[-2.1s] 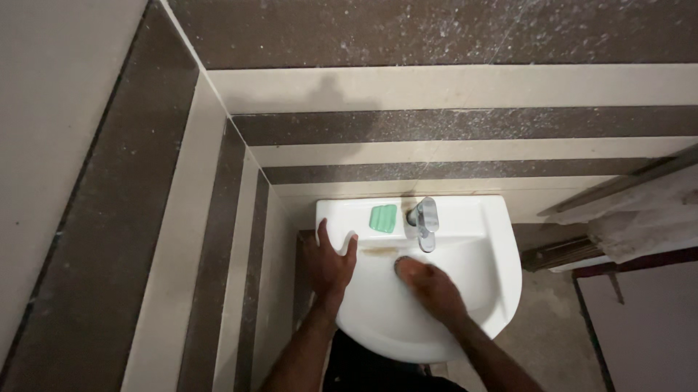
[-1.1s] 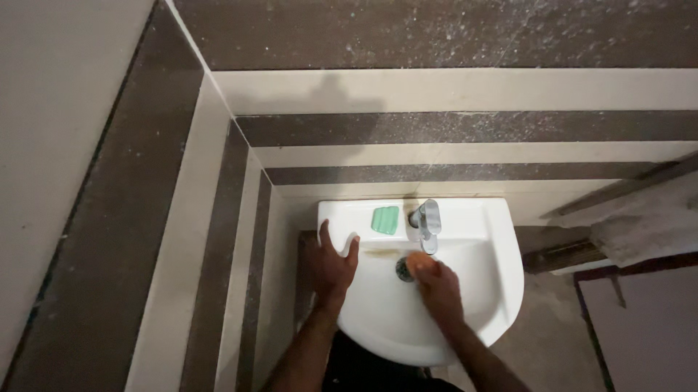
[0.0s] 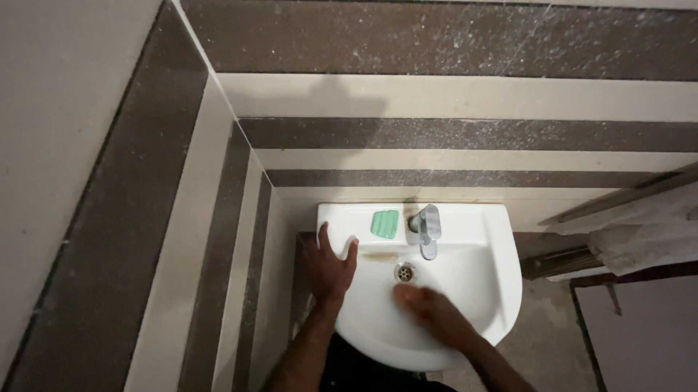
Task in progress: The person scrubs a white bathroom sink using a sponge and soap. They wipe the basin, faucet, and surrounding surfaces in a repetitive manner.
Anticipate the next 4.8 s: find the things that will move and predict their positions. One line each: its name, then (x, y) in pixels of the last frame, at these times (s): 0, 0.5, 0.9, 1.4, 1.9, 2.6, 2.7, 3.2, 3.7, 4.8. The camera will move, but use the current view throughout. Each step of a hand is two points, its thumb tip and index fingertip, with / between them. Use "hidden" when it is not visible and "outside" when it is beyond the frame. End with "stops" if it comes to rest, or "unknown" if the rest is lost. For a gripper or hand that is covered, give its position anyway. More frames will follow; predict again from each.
orange scrub brush: (410, 296) (411, 311) (422, 283) (431, 283) (447, 303) (443, 329) (464, 324) (468, 336) (489, 319) (466, 319)
right hand: (411, 305)/(410, 297) (412, 315)/(414, 297) (416, 299)/(417, 283) (434, 302)/(421, 285) (443, 307)/(437, 305) (442, 339)/(442, 331) (458, 330)/(450, 320) (468, 340)/(466, 322) (479, 338)/(486, 318) (470, 336)/(479, 315)

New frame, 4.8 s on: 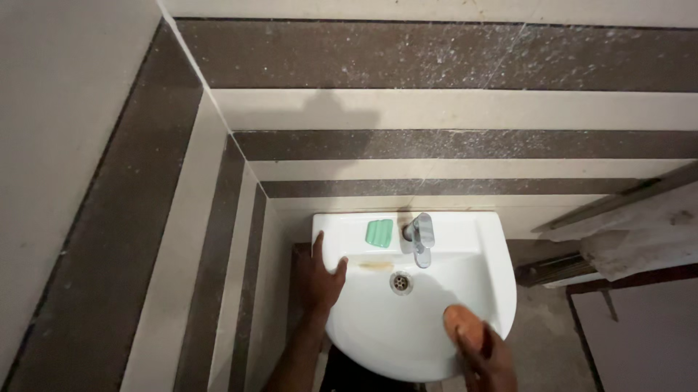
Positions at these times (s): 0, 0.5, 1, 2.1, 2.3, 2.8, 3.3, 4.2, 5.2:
orange scrub brush: (464, 327) (482, 328) (513, 294) (513, 256) (512, 253) (511, 244) (517, 267) (503, 229) (507, 254)
right hand: (468, 344)/(476, 323) (485, 340)/(500, 324) (498, 315)/(510, 288) (502, 276)/(507, 249) (503, 272)/(510, 246) (499, 263)/(505, 237) (503, 288)/(511, 262) (493, 252)/(499, 227) (496, 277)/(504, 251)

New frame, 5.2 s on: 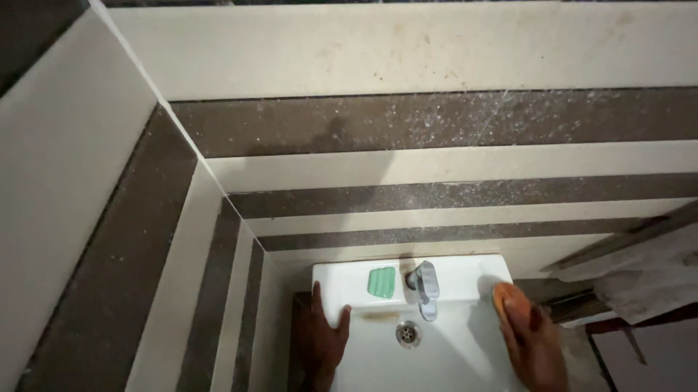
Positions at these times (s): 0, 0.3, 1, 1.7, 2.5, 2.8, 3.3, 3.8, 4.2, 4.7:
orange scrub brush: (513, 305) (507, 289) (510, 305) (505, 306) (516, 280) (520, 289) (512, 280) (509, 274) (497, 277) (472, 283)
right hand: (504, 330)/(509, 302) (498, 311)/(502, 284) (500, 327)/(508, 299) (497, 330)/(502, 300) (498, 295)/(509, 274) (505, 306)/(512, 282) (497, 297)/(505, 273) (493, 292)/(501, 271) (488, 298)/(485, 277) (464, 306)/(466, 282)

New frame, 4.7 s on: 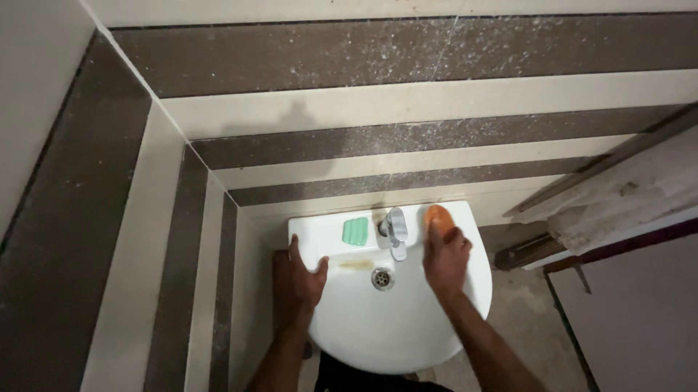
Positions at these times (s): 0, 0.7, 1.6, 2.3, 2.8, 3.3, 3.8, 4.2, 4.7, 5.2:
orange scrub brush: (440, 222) (438, 214) (424, 226) (430, 235) (385, 259) (390, 259) (415, 246) (407, 251) (382, 257) (394, 256)
right hand: (432, 244)/(434, 222) (424, 239)/(426, 216) (420, 245)/(421, 221) (411, 262)/(420, 233) (379, 281)/(392, 247) (382, 276)/(394, 245) (386, 270)/(413, 237) (380, 270)/(399, 242) (372, 280)/(391, 246) (379, 275)/(394, 244)

